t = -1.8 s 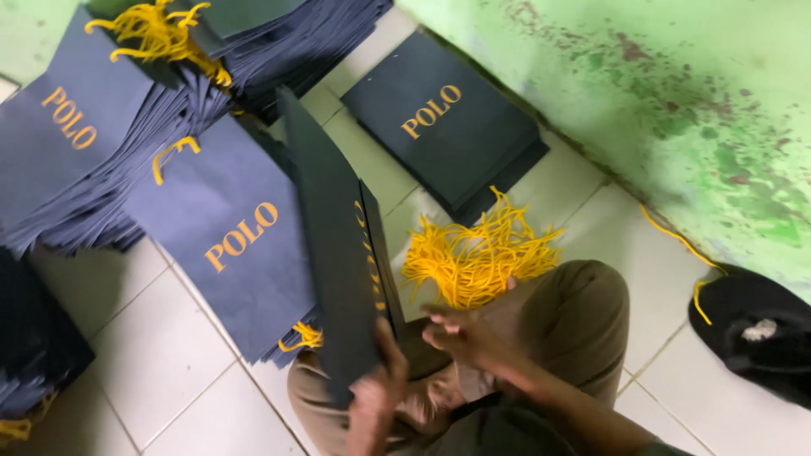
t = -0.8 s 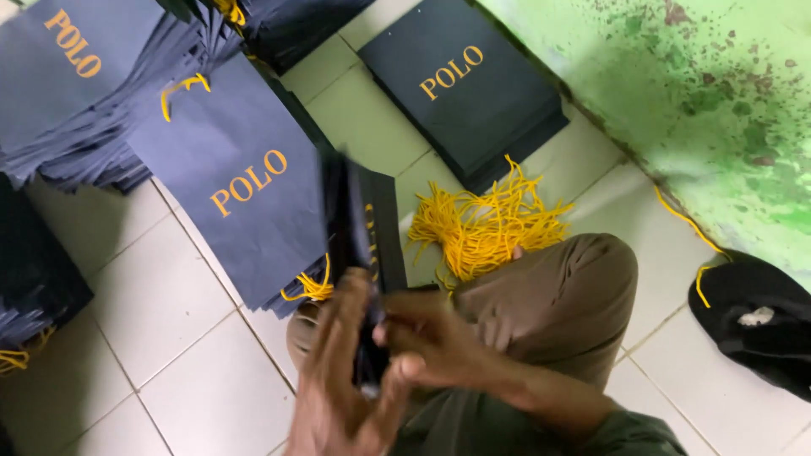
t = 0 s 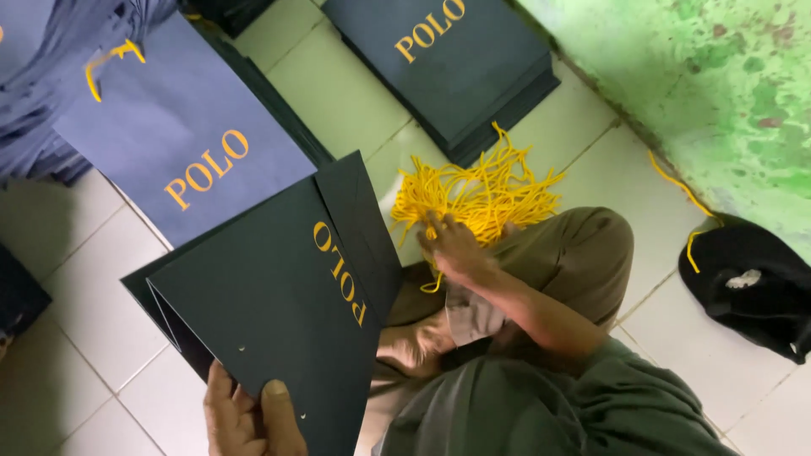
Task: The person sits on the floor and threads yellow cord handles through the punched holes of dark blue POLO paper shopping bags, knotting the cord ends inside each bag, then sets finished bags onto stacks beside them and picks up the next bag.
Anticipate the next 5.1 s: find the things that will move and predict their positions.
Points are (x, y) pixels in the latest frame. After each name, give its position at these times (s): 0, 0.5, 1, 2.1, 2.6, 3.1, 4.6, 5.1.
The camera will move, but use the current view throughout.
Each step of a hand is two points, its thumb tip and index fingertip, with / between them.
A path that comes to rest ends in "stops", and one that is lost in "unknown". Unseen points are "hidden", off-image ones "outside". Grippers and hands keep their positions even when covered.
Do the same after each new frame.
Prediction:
dark blue POLO paper bag: (276, 304) (287, 300) (305, 308) (365, 295) (363, 306) (379, 303) (364, 330) (370, 331)
yellow cord handle: (433, 281) (434, 271) (428, 288) (410, 323) (408, 363) (397, 356) (460, 351) (430, 338)
left hand: (264, 395)/(227, 354) (290, 378)/(254, 329) (321, 388)/(265, 338) (408, 380)/(394, 354) (383, 381)/(364, 352) (402, 381)/(386, 351) (391, 356)/(394, 346) (398, 355)/(380, 326)
right hand: (430, 244)/(419, 229) (440, 294)/(439, 294) (453, 289)/(446, 287) (408, 329)/(399, 288) (416, 360)/(413, 353) (405, 353)/(410, 350) (424, 351)/(404, 336) (427, 344)/(413, 320)

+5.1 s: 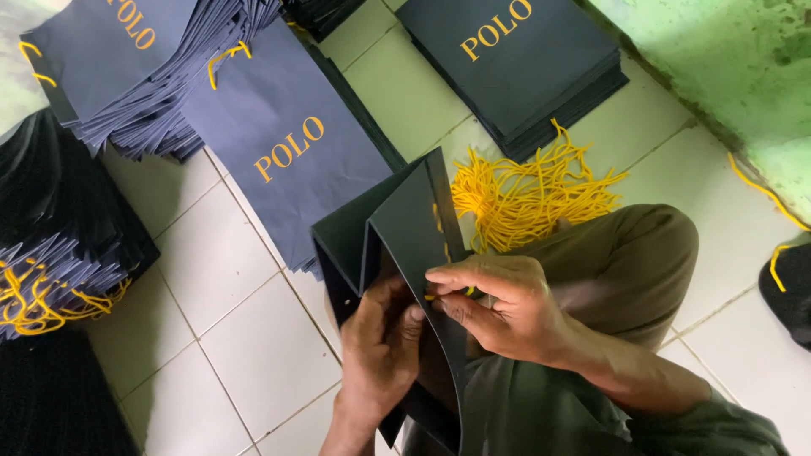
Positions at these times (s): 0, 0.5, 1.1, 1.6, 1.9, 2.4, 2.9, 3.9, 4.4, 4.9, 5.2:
dark blue POLO paper bag: (399, 285) (417, 277) (443, 288) (443, 293) (446, 293) (425, 300) (426, 297) (425, 295) (431, 299) stops
yellow cord handle: (450, 294) (457, 269) (399, 276) (410, 270) (406, 274) (414, 269) (411, 272) (419, 293) (415, 290) (428, 291) (428, 284)
left hand: (422, 312)/(409, 285) (411, 304)/(420, 287) (359, 291)/(356, 286) (418, 288)/(411, 286) (414, 301)/(403, 292) (406, 277)/(397, 275) (395, 274)/(384, 283) (411, 295)/(407, 296) (444, 325)/(416, 263) (418, 297)/(408, 293) (419, 311)/(413, 278)
right hand: (448, 302)/(435, 274) (424, 316)/(414, 293) (443, 272)/(439, 270) (421, 288)/(413, 276) (412, 290)/(411, 275) (418, 279)/(425, 261) (426, 279)/(424, 278) (430, 302)/(426, 292) (440, 285)/(441, 287) (449, 286)/(457, 288) (454, 279)/(443, 271)

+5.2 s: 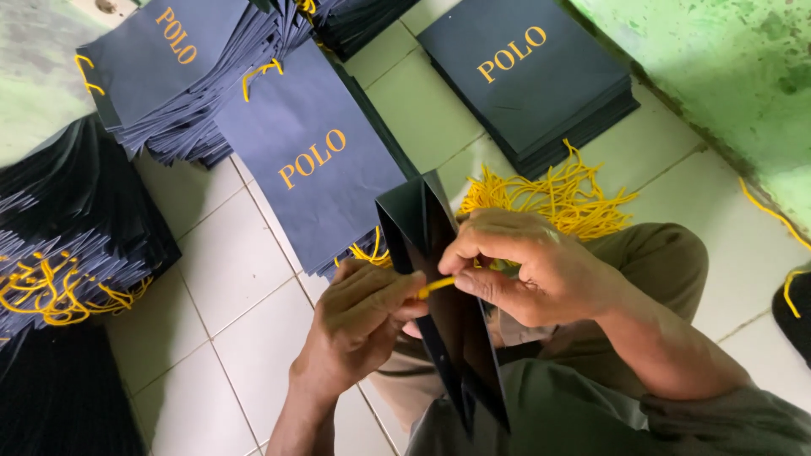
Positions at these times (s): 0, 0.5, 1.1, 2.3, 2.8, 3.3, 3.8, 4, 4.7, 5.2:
dark blue POLO paper bag: (444, 298) (436, 291) (429, 289) (427, 277) (419, 281) (386, 251) (383, 249) (382, 257) (373, 269) (377, 267)
yellow cord handle: (438, 285) (431, 279) (419, 284) (389, 300) (401, 253) (417, 233) (448, 244) (454, 253) (410, 247) (406, 254)
left hand: (428, 312)/(424, 278) (418, 291)/(416, 281) (421, 290)/(406, 290) (417, 315)/(390, 267) (392, 299)/(382, 296) (368, 302)/(334, 267) (340, 302)/(330, 282) (352, 314)/(352, 297) (378, 357)/(384, 346) (392, 357)/(395, 346)
right hand: (463, 280)/(452, 272) (444, 288)/(429, 277) (428, 289)/(428, 281) (402, 311)/(404, 288) (422, 250)/(411, 222) (451, 251)/(449, 247) (578, 267)/(564, 250) (583, 291)/(572, 276) (411, 336)/(408, 334) (400, 336)/(401, 332)

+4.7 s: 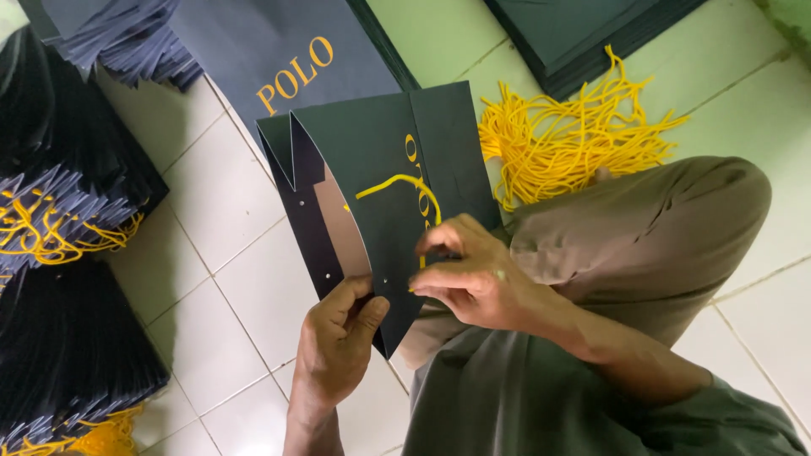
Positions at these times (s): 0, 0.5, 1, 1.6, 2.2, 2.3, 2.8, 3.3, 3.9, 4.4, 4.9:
dark blue POLO paper bag: (378, 209) (381, 207) (381, 206) (386, 205) (388, 208) (385, 205) (386, 212) (392, 210) (393, 205) (385, 215) (399, 219)
yellow cord handle: (419, 186) (415, 194) (416, 197) (423, 201) (420, 198) (419, 198) (426, 187) (433, 185) (443, 192) (434, 194) (430, 186)
left hand: (383, 305)/(389, 293) (398, 307)/(401, 295) (401, 309)/(407, 280) (400, 308)/(407, 308) (404, 292)/(411, 290) (406, 290)/(413, 288) (408, 272)/(411, 280) (412, 272)/(416, 284) (424, 295)/(424, 290) (421, 296)/(430, 292) (407, 288)/(423, 279)
right hand: (418, 286)/(414, 286) (406, 285)/(407, 283) (407, 284)/(412, 280) (427, 287)/(422, 287) (427, 279)/(418, 282) (431, 277)/(422, 279) (436, 260)/(427, 267) (430, 258)/(431, 273) (437, 288)/(442, 280) (446, 296)/(452, 283) (439, 347)/(435, 271)

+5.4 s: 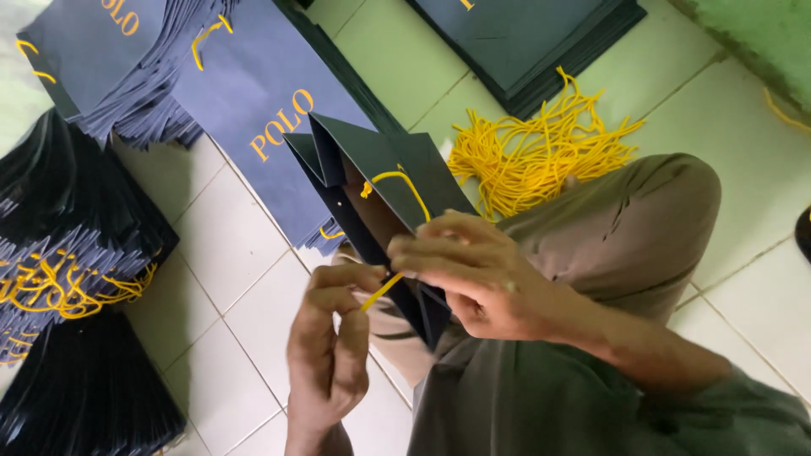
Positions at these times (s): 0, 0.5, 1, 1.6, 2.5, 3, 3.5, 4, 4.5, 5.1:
yellow cord handle: (408, 184) (386, 212) (399, 182) (399, 185) (406, 182) (398, 182) (408, 182) (405, 183) (393, 199) (408, 159)
left hand: (361, 314)/(365, 315) (396, 281)/(393, 280) (394, 274)/(389, 265) (382, 268)/(370, 264) (368, 282)/(362, 286) (402, 285)/(394, 272) (406, 306)/(397, 294) (404, 302)/(388, 269) (429, 309)/(414, 277) (332, 258)/(344, 210)
right hand: (442, 271)/(399, 261) (413, 277)/(394, 272) (406, 278)/(392, 271) (404, 272)/(403, 269) (413, 278)/(398, 278) (412, 273)/(398, 283) (433, 273)/(415, 284) (427, 274)/(418, 279) (455, 266)/(402, 228) (462, 173)/(415, 186)

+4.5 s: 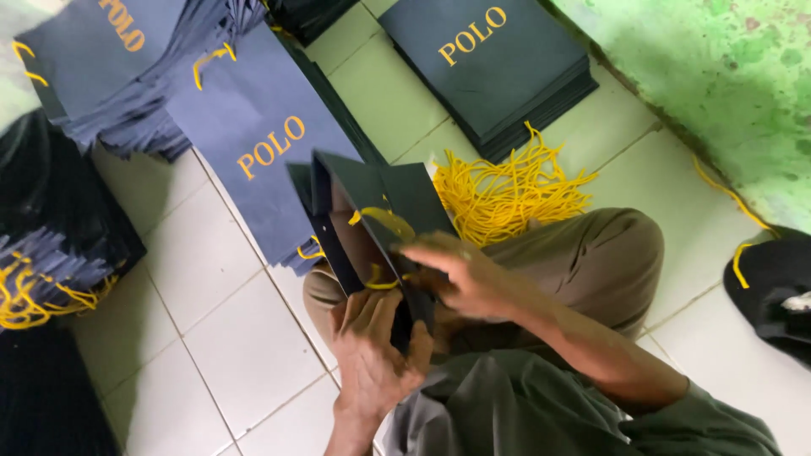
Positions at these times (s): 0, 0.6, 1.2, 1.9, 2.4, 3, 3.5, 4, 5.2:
dark blue POLO paper bag: (374, 241) (394, 228) (456, 178) (429, 145) (370, 203) (315, 257) (376, 263) (359, 263) (397, 254)
yellow cord handle: (390, 222) (425, 178) (467, 170) hidden hidden (232, 266) (306, 281) (285, 289) (344, 294)
yellow cord handle: hidden hidden hidden hidden hidden (522, 142) (553, 217) (626, 239) (469, 232)
left hand: (420, 326)/(407, 294) (328, 272)/(348, 225) (412, 176)/(442, 148) (341, 188)/(354, 163) unknown
right hand: (442, 289)/(398, 248) (470, 195)/(431, 201) (474, 152)/(458, 156) unknown

